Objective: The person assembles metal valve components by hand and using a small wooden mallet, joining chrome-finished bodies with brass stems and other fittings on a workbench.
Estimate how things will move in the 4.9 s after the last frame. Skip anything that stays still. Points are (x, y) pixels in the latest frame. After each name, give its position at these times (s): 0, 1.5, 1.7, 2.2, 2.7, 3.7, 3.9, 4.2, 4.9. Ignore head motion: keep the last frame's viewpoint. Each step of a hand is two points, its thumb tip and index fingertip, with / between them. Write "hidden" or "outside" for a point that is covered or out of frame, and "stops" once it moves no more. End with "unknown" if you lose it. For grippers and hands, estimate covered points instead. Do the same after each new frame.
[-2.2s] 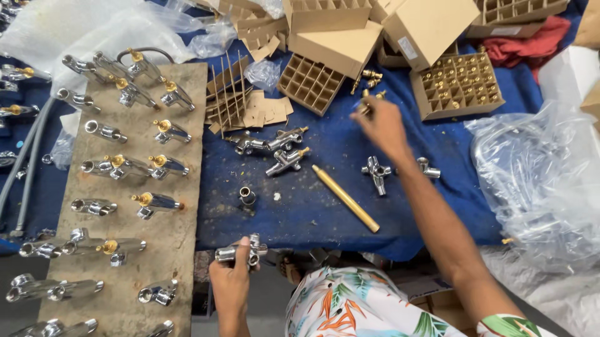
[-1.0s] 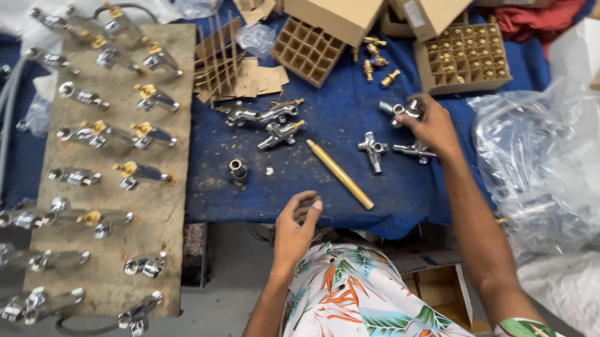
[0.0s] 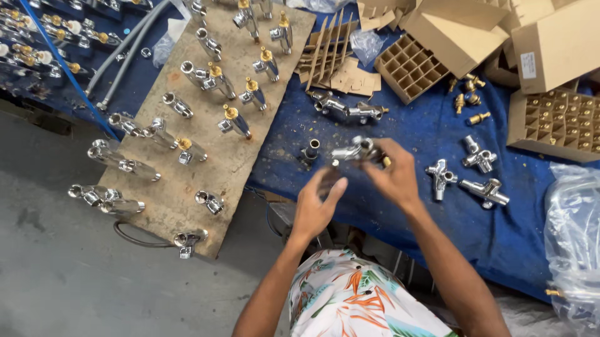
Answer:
brass rod tool: hidden (409, 187) (405, 185) (379, 187) (355, 180) (361, 179) (360, 180) (355, 179) (355, 181)
chrome valve body: (356, 151) (337, 131) (330, 130) (330, 131) (332, 135) (334, 141) stops
left hand: (343, 182)/(334, 168) (344, 138)/(352, 113) (341, 134)/(332, 126) (339, 116)/(337, 128) (345, 123)/(342, 136) (391, 109)/(373, 100) (390, 110)/(370, 102) (390, 111)/(377, 98) (397, 114)/(382, 88)
right hand: (364, 163)/(368, 145) (414, 202)/(407, 212) (412, 203)/(405, 211) (390, 204)/(387, 205) (372, 195)/(370, 209) (366, 191)/(363, 206) (364, 190)/(362, 207) (359, 191)/(359, 211) (357, 192)/(351, 206)

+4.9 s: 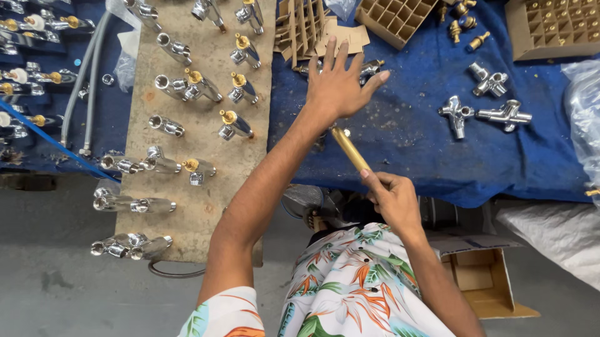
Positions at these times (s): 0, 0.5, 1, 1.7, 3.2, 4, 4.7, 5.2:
brass rod tool: (354, 155) (359, 156) (408, 144) (432, 128) stops
chrome valve body: (328, 126) (330, 126) (335, 104) (336, 203) (474, 82) (463, 91) stops
chrome valve body: (369, 69) (369, 69) (369, 69) (369, 69) (369, 69) (369, 69) (357, 77) (350, 84)
brass valve stem: hidden hidden (336, 119) (325, 128) (523, 96) (516, 60) (509, 22) (509, 22)
brass valve stem: (386, 67) (386, 67) (386, 67) (386, 67) (386, 67) (386, 67) (360, 92) (339, 113)
left hand: (384, 76)/(358, 50) (364, 104)/(339, 91) (360, 103)/(317, 99) (308, 193)/(325, 182) (464, 64)/(453, 61) (369, 161)/(367, 159) (346, 184)/(347, 181) (316, 125)/(309, 118)
right hand: (364, 172)/(361, 186) (371, 173)/(369, 189) (419, 157)/(426, 152) (315, 139)/(313, 121) (512, 111)/(521, 96) (509, 94)/(525, 94) (361, 87)/(352, 62) (351, 88)/(344, 77)

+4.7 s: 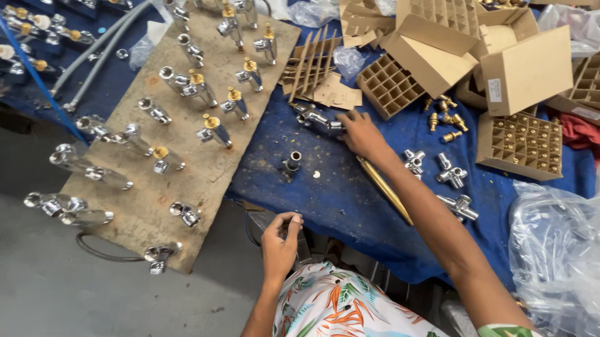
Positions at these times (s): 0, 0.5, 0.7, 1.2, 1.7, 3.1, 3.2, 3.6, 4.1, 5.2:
brass rod tool: (384, 190) (384, 190) (384, 190) (383, 187) (382, 184) (337, 188) (338, 190) (344, 185) (339, 187) (338, 192)
chrome valve body: (337, 126) (324, 127) (303, 141) (302, 147) (305, 146) (305, 146) (304, 152) (308, 156) (302, 155) hidden
brass valve stem: (338, 139) (309, 149) (293, 164) hidden hidden hidden hidden hidden hidden hidden
left hand: (297, 217)/(299, 216) (281, 151)/(278, 143) (274, 138)/(271, 131) (291, 138)/(284, 123) (314, 148)/(300, 139) (322, 140)/(320, 153) (313, 131)/(315, 155) (315, 138)/(315, 157) (325, 104)/(333, 128) (369, 126)/(351, 109)
right hand: (340, 137)/(339, 113) (325, 131)/(322, 120) (302, 142)/(300, 128) (301, 158)/(295, 141) (371, 193)/(384, 186) (350, 199)/(343, 213) (355, 202)/(344, 205) (362, 203)/(357, 189) (353, 207)/(351, 194) (349, 208)/(351, 198)

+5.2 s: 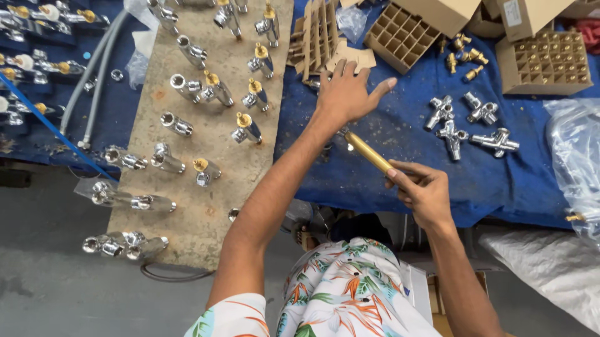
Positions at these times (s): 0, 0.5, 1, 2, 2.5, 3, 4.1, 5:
brass rod tool: (374, 157) (371, 159) (371, 159) (398, 189) (368, 175) (401, 144) (388, 154) (388, 154)
chrome valve body: hidden (339, 129) (335, 128) (330, 128) (326, 128) (278, 133) (313, 229) (408, 189)
brass valve stem: hidden hidden hidden hidden hidden (324, 129) (464, 78) hidden
left hand: (393, 82)/(365, 69) (397, 85)/(375, 63) (389, 91)/(365, 72) (354, 86)/(337, 75) (353, 128)/(345, 128) (289, 106)/(299, 116) (316, 212)/(326, 214) (412, 165)/(418, 164)
right hand: (391, 171)/(389, 160) (389, 179)/(389, 169) (390, 178)/(388, 168) (404, 188)/(396, 174) (398, 189)/(384, 180) (407, 158)/(414, 144) (448, 83)/(453, 73) (411, 212)/(420, 171)

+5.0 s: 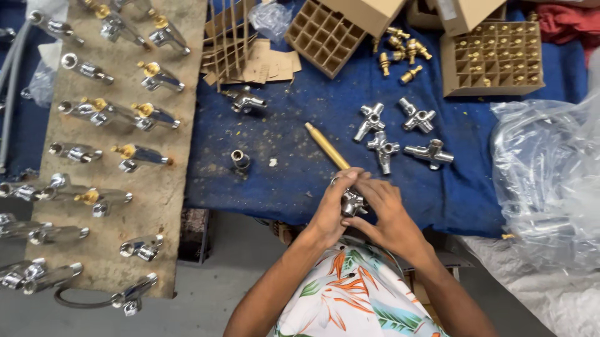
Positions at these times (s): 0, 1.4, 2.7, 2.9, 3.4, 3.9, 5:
brass rod tool: (331, 151) (331, 151) (331, 151) (331, 151) (324, 163) (292, 175) (281, 183)
chrome valve body: (349, 198) (368, 83) stops
chrome valve body: (248, 102) (254, 99) (255, 132) (246, 127) (230, 143) (242, 148) (264, 145)
brass valve stem: (230, 94) (211, 109) hidden hidden hidden hidden hidden
left hand: (347, 175)/(360, 171) (255, 225)/(267, 219) (235, 142)/(230, 124) (239, 133)/(236, 128) (238, 128)/(242, 144) (241, 134)/(251, 140) (282, 103)/(272, 86)
right hand: (348, 222)/(355, 181) (250, 114)/(250, 90) (253, 151)/(243, 125) (326, 163)/(340, 149) (335, 179)/(336, 183) (312, 189)/(310, 192) (284, 202)/(292, 189)

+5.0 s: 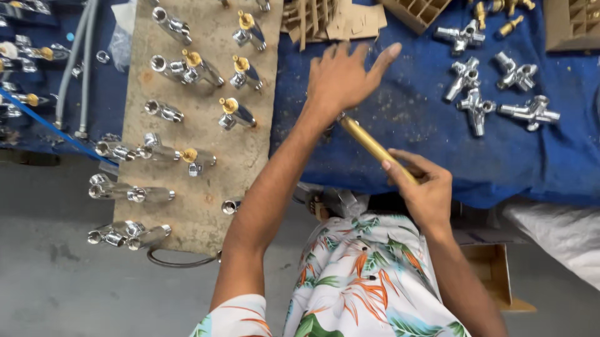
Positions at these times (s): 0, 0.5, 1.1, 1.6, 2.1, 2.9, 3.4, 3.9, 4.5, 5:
brass rod tool: (377, 150) (368, 157) (375, 161) (428, 151) (428, 117) (437, 117) stops
chrome valve body: (339, 116) (338, 118) (337, 119) (347, 115) (341, 91) (428, 149) (560, 81) (526, 38) (499, 53) (413, 78)
left hand: (396, 60)/(367, 47) (394, 65)/(367, 38) (392, 73)/(358, 53) (387, 60)/(368, 58) (361, 87)/(350, 90) (420, 145)/(430, 136) (448, 156)/(442, 144) (403, 170)/(407, 169) (415, 162)/(419, 161) (391, 177)/(395, 175)
right hand: (387, 168)/(390, 155) (378, 174)/(386, 162) (381, 174)/(387, 160) (438, 168)/(440, 154) (428, 135)/(436, 121) (432, 170)/(447, 126) (545, 94)/(551, 78) (512, 58)/(535, 31) (492, 68)/(494, 48) (419, 95)/(424, 60)

